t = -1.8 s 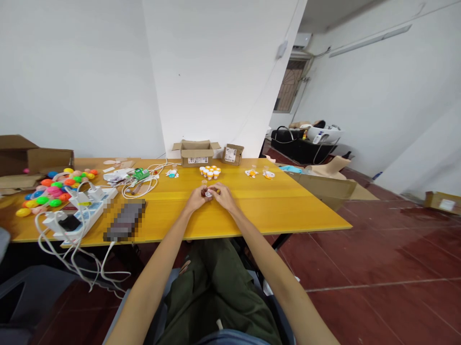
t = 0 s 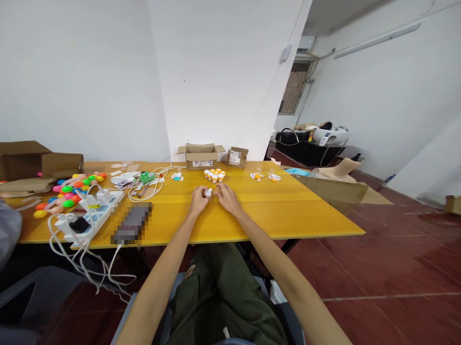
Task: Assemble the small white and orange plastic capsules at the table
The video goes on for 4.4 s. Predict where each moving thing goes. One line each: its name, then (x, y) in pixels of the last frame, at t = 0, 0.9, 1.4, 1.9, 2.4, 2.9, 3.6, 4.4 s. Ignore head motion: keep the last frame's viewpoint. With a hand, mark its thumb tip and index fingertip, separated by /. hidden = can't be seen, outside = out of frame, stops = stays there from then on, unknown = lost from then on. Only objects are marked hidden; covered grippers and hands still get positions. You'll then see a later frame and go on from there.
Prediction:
left hand: (208, 197)/(208, 191) (215, 197)/(213, 190) (215, 194)/(214, 190) (216, 195)/(215, 190) (215, 192)/(214, 192) (214, 188)/(211, 197) stops
right hand: (215, 193)/(211, 188) (214, 194)/(214, 190) (213, 194)/(215, 190) (214, 191)/(215, 194) (214, 190)/(213, 195) (212, 195)/(213, 192) (212, 193)/(213, 194) (213, 191)/(214, 197)

